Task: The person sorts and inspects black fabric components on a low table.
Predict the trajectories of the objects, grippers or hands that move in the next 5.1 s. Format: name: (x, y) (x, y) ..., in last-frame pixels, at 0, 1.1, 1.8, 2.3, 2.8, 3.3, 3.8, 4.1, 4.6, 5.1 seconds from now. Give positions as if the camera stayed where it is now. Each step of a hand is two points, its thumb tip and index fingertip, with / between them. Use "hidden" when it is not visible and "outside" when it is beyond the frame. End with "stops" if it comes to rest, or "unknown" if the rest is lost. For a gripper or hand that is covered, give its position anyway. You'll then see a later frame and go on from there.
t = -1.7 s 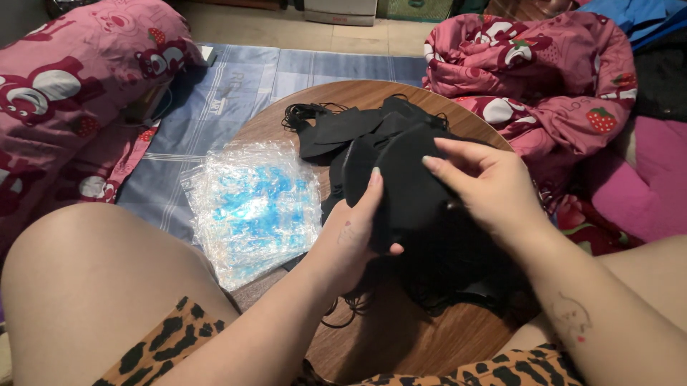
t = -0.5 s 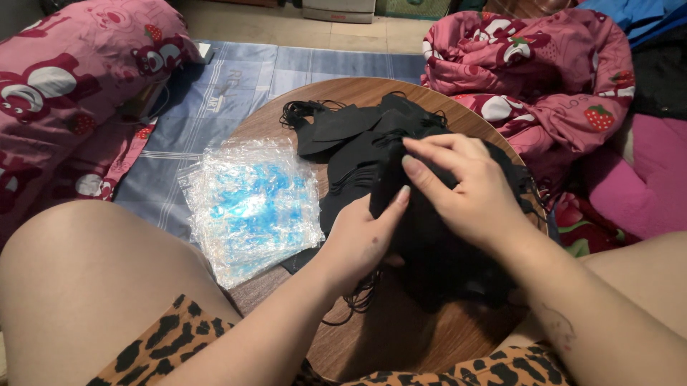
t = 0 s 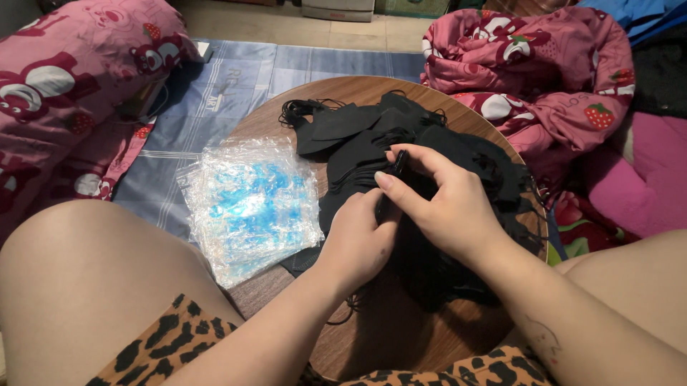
stack of black fabric masks: (391, 188) (390, 182) (396, 195) (399, 197) (401, 198) (371, 181) (407, 202) (408, 205) (393, 191) (390, 196)
black fabric mask: hidden hidden (451, 152) (457, 156) (497, 106) (427, 178) (415, 199) (415, 203) hidden hidden
left hand: (395, 212)/(393, 212) (403, 193)/(405, 211) (397, 167)/(399, 193) (401, 172)/(401, 197) (393, 175)/(413, 199) (392, 169)/(405, 194) (420, 177)/(419, 206) (420, 180)/(421, 211) (416, 186)/(417, 214) (406, 209)/(398, 227)
right hand: (381, 177)/(390, 146) (397, 163)/(395, 143) (439, 184)/(458, 149) (452, 165)/(452, 159) (523, 104)/(536, 145) (446, 149)/(448, 124) (413, 166)/(413, 145) (410, 171)/(408, 150) (408, 164)/(408, 134) (388, 192)/(383, 132)

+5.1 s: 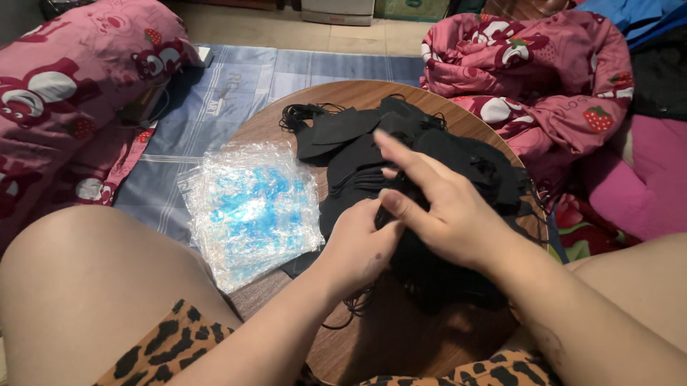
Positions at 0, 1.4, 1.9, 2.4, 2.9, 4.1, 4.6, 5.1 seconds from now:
stack of black fabric masks: (391, 199) (405, 204) (403, 203) (405, 204) (372, 188) (400, 208) (391, 197) (382, 192)
black fabric mask: hidden (457, 153) (459, 157) (499, 117) (417, 192) hidden hidden hidden
left hand: (407, 212)/(399, 230) (401, 167)/(407, 202) (400, 168)/(409, 203) (390, 177)/(422, 198) (404, 169)/(412, 202) (423, 211)/(418, 234) (415, 205)/(413, 237) (377, 156)/(392, 182)
right hand: (389, 195)/(384, 136) (443, 197)/(446, 163) (463, 167)/(462, 154) (535, 93)/(534, 94) (426, 161)/(425, 141) (398, 182)/(394, 142) (392, 195)/(388, 137) (449, 155)/(440, 144)

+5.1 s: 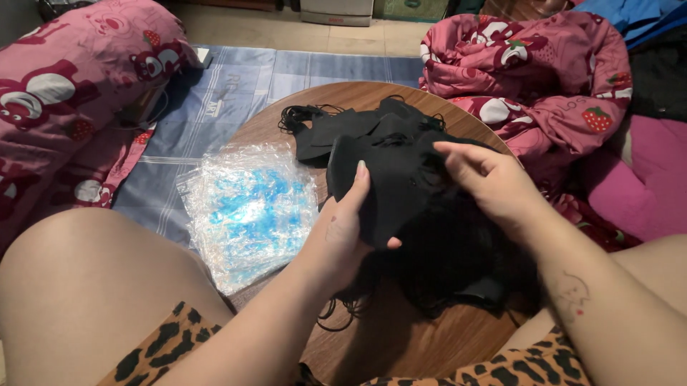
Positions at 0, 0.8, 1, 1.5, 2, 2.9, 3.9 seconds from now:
stack of black fabric masks: (380, 193) (390, 200) (394, 201) (401, 208) (397, 207) (408, 212) (407, 204)
black fabric mask: hidden (458, 153) (458, 153) (459, 160) (505, 102) (415, 208) hidden
left hand: (374, 157)/(390, 183) (387, 168)/(399, 196) (390, 171)/(399, 198) (403, 173)/(404, 203) (385, 183)/(413, 205) (420, 185)/(422, 209) (401, 188)/(421, 196)
right hand: (446, 156)/(437, 144) (437, 192)/(440, 162) (440, 180)/(443, 163) (450, 170)/(455, 167) (548, 91)/(544, 118) (412, 174)/(402, 155) (441, 151)/(440, 134)

